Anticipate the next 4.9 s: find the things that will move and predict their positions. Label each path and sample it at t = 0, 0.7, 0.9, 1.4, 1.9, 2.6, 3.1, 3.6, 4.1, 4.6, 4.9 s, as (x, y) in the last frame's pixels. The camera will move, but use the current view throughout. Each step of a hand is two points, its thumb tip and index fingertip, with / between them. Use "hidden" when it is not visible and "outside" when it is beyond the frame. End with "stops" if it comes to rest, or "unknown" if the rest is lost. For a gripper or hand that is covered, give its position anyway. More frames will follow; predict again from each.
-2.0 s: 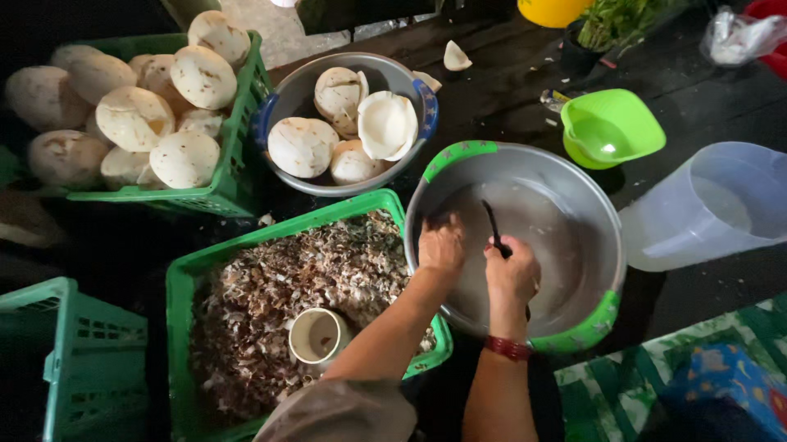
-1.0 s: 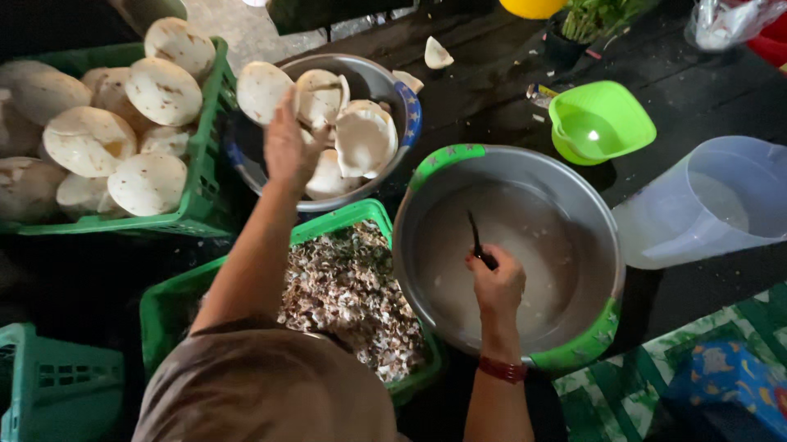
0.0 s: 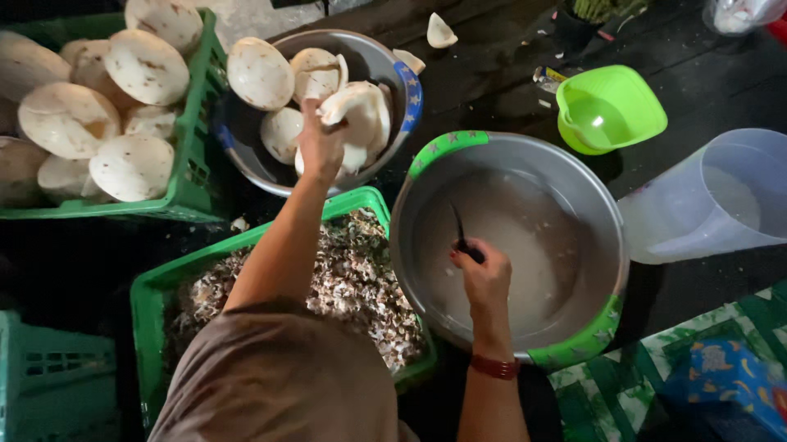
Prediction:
dark handheld peeler: (461, 235) (450, 238) (438, 241) (432, 246) (430, 248) (431, 246) (435, 232) (296, 313) (313, 317) (282, 337) (285, 320)
hollow white coconut half: (357, 118) (269, 156) stops
brown-speckled peeled coconut: hidden (365, 111) (365, 115) (301, 80) (230, 97) (239, 121) stops
broken curved coconut piece: hidden hidden hidden (365, 110) (365, 110) (374, 106) (289, 190) (245, 391) (264, 403) (254, 386) (254, 386)
left hand: (348, 121)/(326, 105) (360, 138)/(354, 91) (362, 121)/(382, 95) (324, 95)/(266, 68) (268, 90)/(233, 73) (371, 134)/(370, 144) (287, 186)/(291, 181) (264, 347)/(269, 345) (306, 399)/(294, 369) (323, 380)/(310, 366) (326, 380)/(314, 363)
right hand: (452, 255)/(453, 245) (444, 255)/(445, 247) (432, 259)/(432, 250) (428, 261)/(424, 257) (426, 265)/(424, 255) (427, 262)/(428, 252) (427, 254)/(430, 248) (275, 349)/(284, 328) (305, 348)/(312, 340) (278, 352)/(288, 344) (284, 341)/(280, 329)

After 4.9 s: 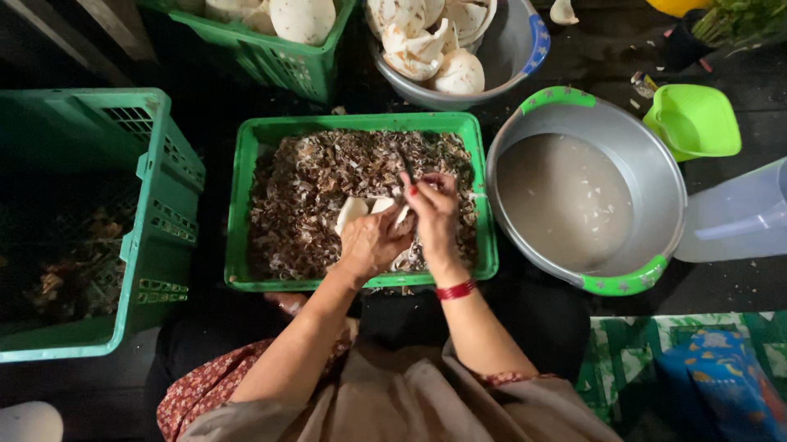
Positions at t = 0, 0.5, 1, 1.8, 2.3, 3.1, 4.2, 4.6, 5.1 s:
dark handheld peeler: (407, 176) (404, 173) (408, 189) (476, 198) hidden hidden hidden hidden hidden
dark-bladed knife: hidden hidden hidden hidden hidden hidden (469, 255) (416, 241) (382, 235)
broken curved coconut piece: (374, 214) (377, 213) (393, 213) (348, 212) (379, 208) (351, 211) (370, 219) (365, 221) (368, 208)
left hand: (417, 240)/(402, 229) (415, 243)/(401, 230) (408, 235)/(395, 222) (350, 247)/(329, 230) (371, 236)/(344, 213) (361, 223)/(345, 210) (386, 244)/(375, 218) (384, 242)/(368, 212) (385, 244)/(374, 237)
right hand: (402, 192)/(397, 183) (403, 191)/(399, 182) (391, 210)/(395, 199) (466, 194)/(475, 192) (482, 193)/(494, 191) (511, 246)/(517, 221) (442, 248)/(436, 215) (399, 258)/(407, 240) (379, 252)/(396, 211)

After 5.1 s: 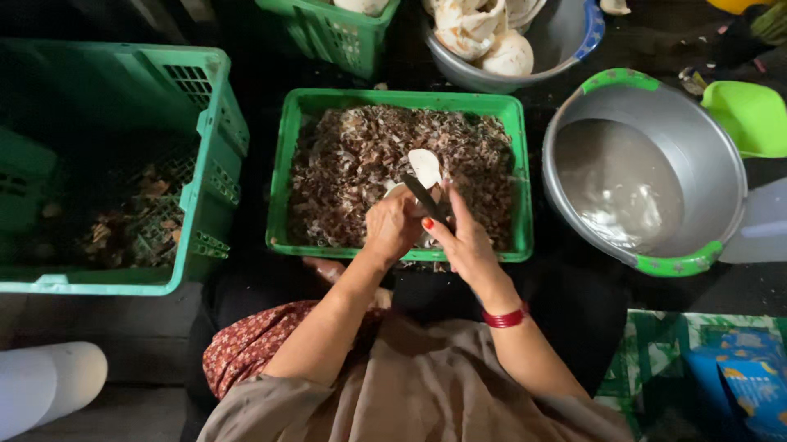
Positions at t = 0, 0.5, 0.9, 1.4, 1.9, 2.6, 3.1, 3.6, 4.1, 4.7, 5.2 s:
dark-bladed knife: (429, 206) (427, 209) (424, 204) (427, 202) (438, 189) (434, 196) (433, 195) (429, 200) (433, 192) (424, 207) (457, 221)
left hand: (428, 218)/(416, 211) (425, 222)/(420, 213) (420, 214)/(417, 213) (418, 215)/(415, 222) (436, 224)/(427, 220) (425, 232)/(424, 215) (437, 229)/(420, 226) (429, 226)/(418, 216) (432, 228)/(415, 219) (407, 218)/(400, 211) (418, 218)/(418, 198)
right hand: (427, 221)/(444, 184) (417, 215)/(444, 184) (416, 209)/(442, 190) (421, 207)/(442, 192) (436, 192)/(448, 191) (431, 201)/(445, 195) (431, 199)/(441, 202) (425, 208)/(429, 193) (431, 198)/(429, 202) (423, 214)/(441, 169) (462, 188)/(436, 198)

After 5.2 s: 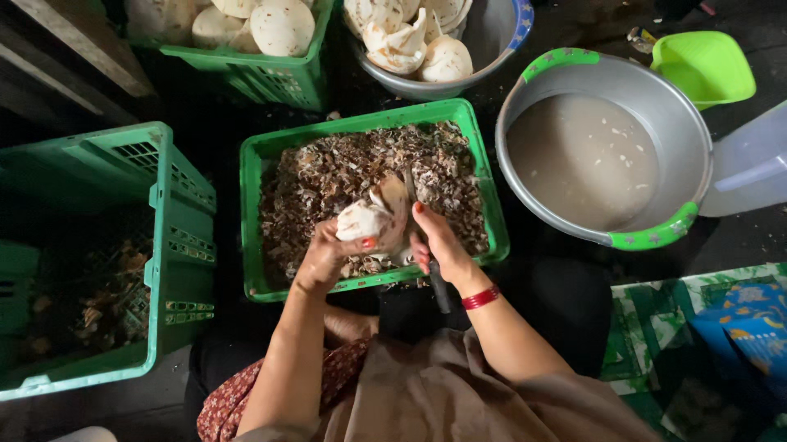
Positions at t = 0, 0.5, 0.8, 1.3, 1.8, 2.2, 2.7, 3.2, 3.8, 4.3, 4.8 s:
dark-bladed knife: (423, 236) (427, 234) (400, 218) (473, 181) (496, 211) (444, 206) (443, 221) (374, 264) (382, 241) (386, 229) (388, 225)
broken curved coconut piece: (373, 215) (364, 220) (363, 229) (320, 215) (342, 218) (367, 222) (382, 248) (363, 248) (367, 254) (374, 253) (378, 251)
left hand: (377, 244)/(374, 223) (373, 246)/(361, 218) (375, 246)/(368, 230) (277, 196)/(311, 198) (307, 213)/(327, 211) (340, 228)/(339, 216) (399, 275)/(389, 237) (376, 282)/(367, 240) (397, 270)/(382, 246) (399, 281)/(389, 249) (403, 279)/(386, 244)
right hand: (418, 204)/(399, 216) (396, 215)/(404, 199) (382, 247)/(393, 239) (475, 194)/(489, 185) (486, 212)/(488, 211) (438, 216)/(448, 189) (403, 233)/(401, 212) (363, 275)/(373, 204) (375, 256)/(380, 218) (375, 256)/(383, 228) (385, 238)/(398, 224)

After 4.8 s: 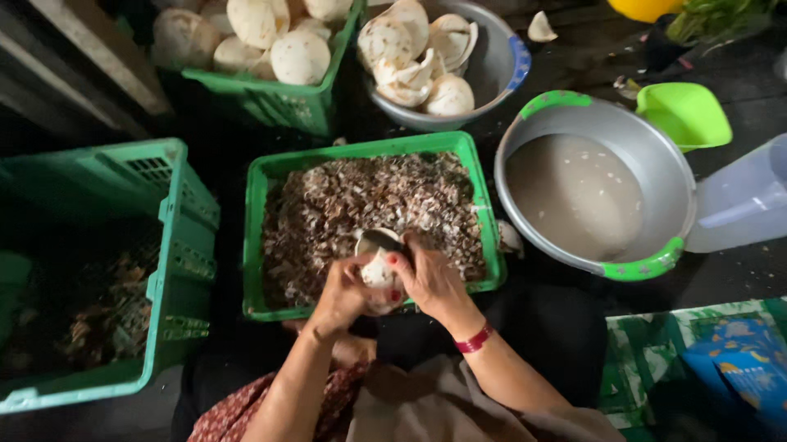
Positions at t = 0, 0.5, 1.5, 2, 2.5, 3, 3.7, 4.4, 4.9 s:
dark-bladed knife: (392, 244) (390, 249) (401, 241) (412, 227) (403, 227) (392, 244) (396, 247) (404, 245) (418, 247)
broken curved coconut piece: (380, 270) (375, 259) (398, 253) (395, 261) (396, 261) (384, 261) stops
left hand: (404, 298)/(388, 264) (399, 282)/(385, 259) (404, 268)/(402, 262) (411, 274)/(403, 265) (409, 271)/(403, 267) (400, 279)/(390, 264) (410, 280)/(396, 272) (410, 284)/(402, 268) (407, 291)/(395, 257)
right hand: (390, 257)/(401, 244) (391, 258)/(408, 227) (402, 251)/(411, 220) (413, 234)/(409, 232) (405, 239)/(407, 233) (397, 253)/(413, 224) (404, 254)/(412, 229) (413, 245)/(417, 241) (412, 258)/(405, 217)

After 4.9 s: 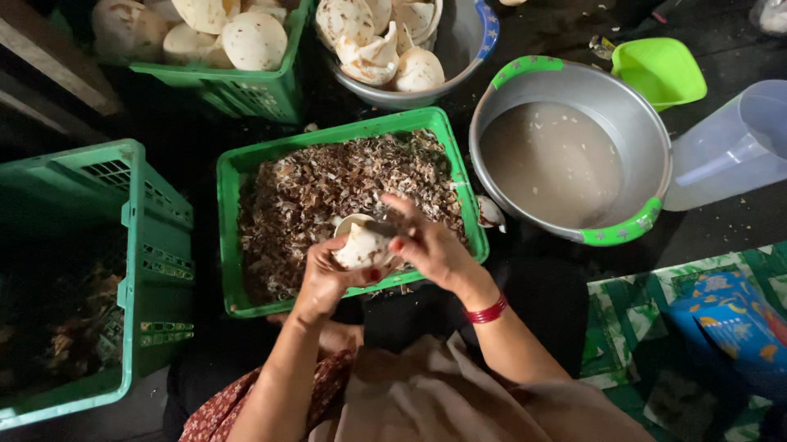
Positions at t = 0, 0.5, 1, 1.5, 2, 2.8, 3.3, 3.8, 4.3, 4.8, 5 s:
dark-bladed knife: (390, 231) (368, 251) (369, 258) (366, 256) (377, 234) (355, 263) (369, 213) (368, 230) (373, 221) (366, 234) (376, 214)
broken curved coconut piece: (364, 249) (357, 262) (352, 262) (351, 268) (352, 263) (354, 245) (362, 245) (357, 223) (364, 228) (355, 216) (362, 223)
left hand: (386, 276)/(372, 242) (373, 286)/(365, 249) (349, 287)/(347, 254) (346, 288)/(347, 258) (356, 293)/(357, 260) (369, 277)/(363, 239) (379, 282)/(370, 239) (365, 245)/(350, 216) (373, 251)/(353, 222) (351, 236)/(343, 210) (368, 243)/(354, 213)
right hand: (383, 242)/(375, 201) (371, 263)/(380, 235) (370, 269)/(371, 236) (369, 267)/(377, 256) (389, 236)/(366, 226) (360, 273)/(367, 216) (367, 223)/(374, 216) (361, 237)/(376, 199) (374, 231)/(389, 216) (362, 237)/(382, 196) (379, 223)/(388, 212)

